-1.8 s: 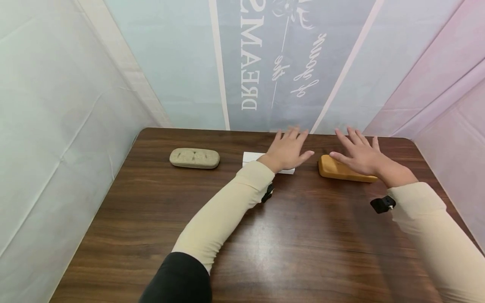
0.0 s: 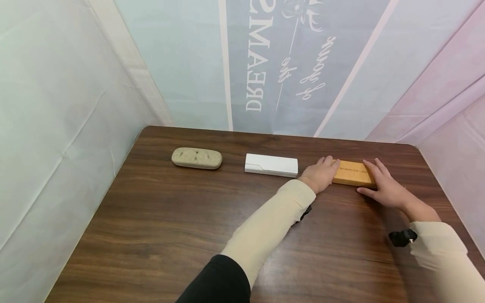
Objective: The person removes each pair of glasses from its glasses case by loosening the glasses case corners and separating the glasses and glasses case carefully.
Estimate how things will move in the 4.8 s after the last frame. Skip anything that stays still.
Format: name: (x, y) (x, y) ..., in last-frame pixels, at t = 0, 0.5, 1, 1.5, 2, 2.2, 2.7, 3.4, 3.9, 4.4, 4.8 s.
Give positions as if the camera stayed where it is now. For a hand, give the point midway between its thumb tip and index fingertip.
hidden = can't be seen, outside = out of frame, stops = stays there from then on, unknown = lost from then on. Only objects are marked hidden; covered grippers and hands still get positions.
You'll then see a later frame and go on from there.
orange glasses case: (351, 173) (351, 173) (351, 174) (352, 176) (350, 180) (348, 182) (342, 187) (331, 192) (321, 195) (309, 198) (298, 202)
left hand: (342, 172) (342, 172) (343, 172) (342, 176) (338, 180) (336, 183) (330, 187) (317, 192) (308, 195) (297, 198) (284, 201)
right hand: (367, 175) (368, 174) (368, 176) (369, 177) (366, 181) (364, 184) (358, 189) (347, 195) (336, 199) (326, 202) (316, 205)

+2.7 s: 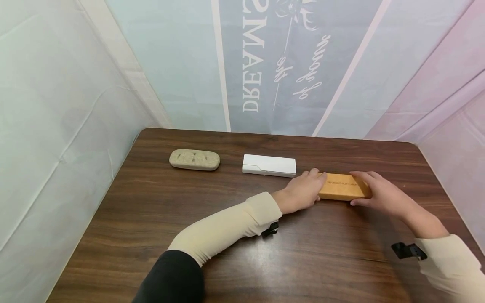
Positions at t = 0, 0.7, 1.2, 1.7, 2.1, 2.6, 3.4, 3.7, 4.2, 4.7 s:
orange glasses case: (340, 187) (329, 192) (318, 195) (307, 198) (295, 202) (285, 204) (275, 203) stops
left hand: (328, 187) (315, 192) (306, 195) (294, 198) (282, 202) (272, 204) (262, 202) stops
right hand: (356, 189) (346, 195) (335, 198) (324, 201) (314, 205) (302, 207) (292, 207) (292, 207) (293, 207) (295, 211)

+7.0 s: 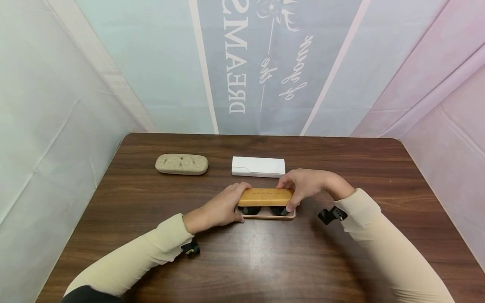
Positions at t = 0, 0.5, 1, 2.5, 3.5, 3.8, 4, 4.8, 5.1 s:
right hand: (286, 203) (285, 196) (285, 192) (288, 188) (287, 186) (285, 189) (284, 193) (275, 209) (271, 214)

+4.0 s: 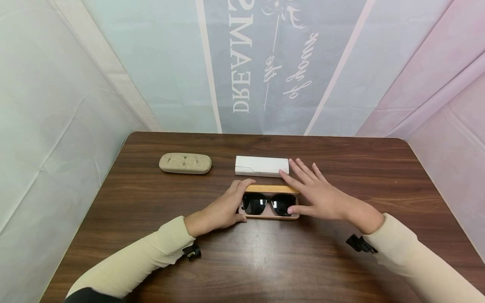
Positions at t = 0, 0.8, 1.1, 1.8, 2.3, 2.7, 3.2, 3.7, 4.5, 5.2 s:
right hand: (288, 192) (279, 208) (276, 213) (274, 213) (270, 217) (270, 211) (269, 207) (270, 203) (271, 206) (273, 208)

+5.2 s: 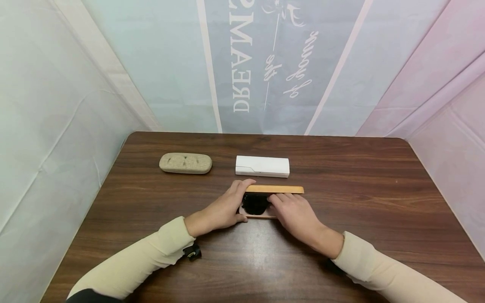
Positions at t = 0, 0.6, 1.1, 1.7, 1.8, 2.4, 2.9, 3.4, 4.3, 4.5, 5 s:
black sunglasses: (268, 203) (269, 204) (269, 204) (269, 205) (269, 204) (272, 206) (273, 213) (271, 225) (261, 246) (259, 249) (255, 251)
right hand: (274, 207) (274, 210) (274, 210) (275, 208) (276, 208) (281, 209) (281, 216) (279, 228) (268, 248) (266, 250) (260, 253)

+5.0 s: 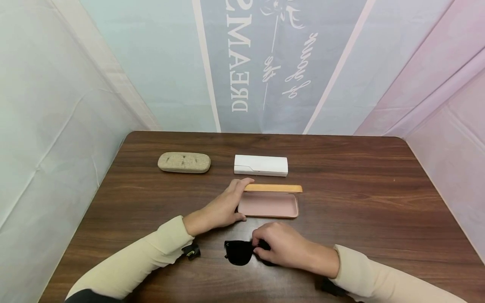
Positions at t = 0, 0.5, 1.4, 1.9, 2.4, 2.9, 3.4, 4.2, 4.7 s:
black sunglasses: (252, 252) (248, 254) (239, 254) (236, 255) stops
right hand: (258, 253) (254, 254) (246, 255) (242, 255) (240, 254) (239, 254) (240, 255) (238, 252) (238, 251)

